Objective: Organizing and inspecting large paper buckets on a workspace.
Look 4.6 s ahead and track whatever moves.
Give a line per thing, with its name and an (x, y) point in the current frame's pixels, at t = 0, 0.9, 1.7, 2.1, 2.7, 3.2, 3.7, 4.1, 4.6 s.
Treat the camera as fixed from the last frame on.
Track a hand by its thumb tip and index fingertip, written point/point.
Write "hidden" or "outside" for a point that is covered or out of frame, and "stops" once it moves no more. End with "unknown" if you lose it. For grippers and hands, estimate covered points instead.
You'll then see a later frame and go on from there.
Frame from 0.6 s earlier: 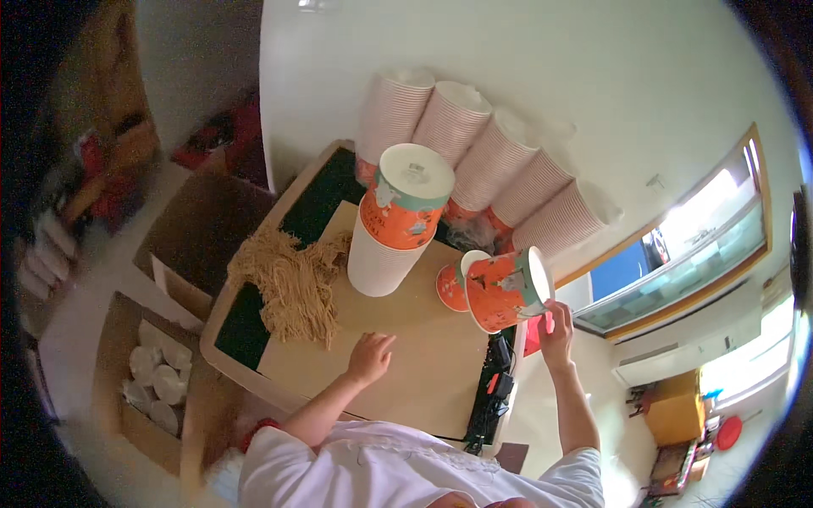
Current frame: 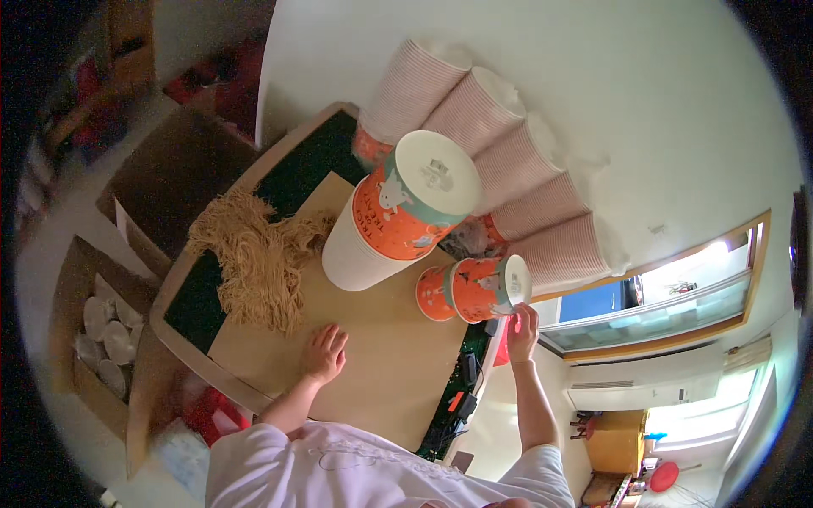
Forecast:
orange paper bucket with teal band: (489, 288) (469, 287) stops
left hand: (343, 353)/(345, 337) (342, 354)/(344, 336) (343, 353)/(345, 334) (391, 338)/(400, 322) (417, 318)/(428, 303) (418, 317)/(425, 301) (370, 315)/(374, 305) (346, 203)/(340, 194) (346, 200)/(342, 209)
right hand: (518, 318)/(519, 309) (493, 317)/(493, 305) (484, 320)/(482, 308) (482, 320)/(481, 310) (487, 321)/(485, 312) (482, 322)/(482, 312) (478, 316)/(478, 303) (438, 238)/(433, 235) (432, 226)/(429, 235)

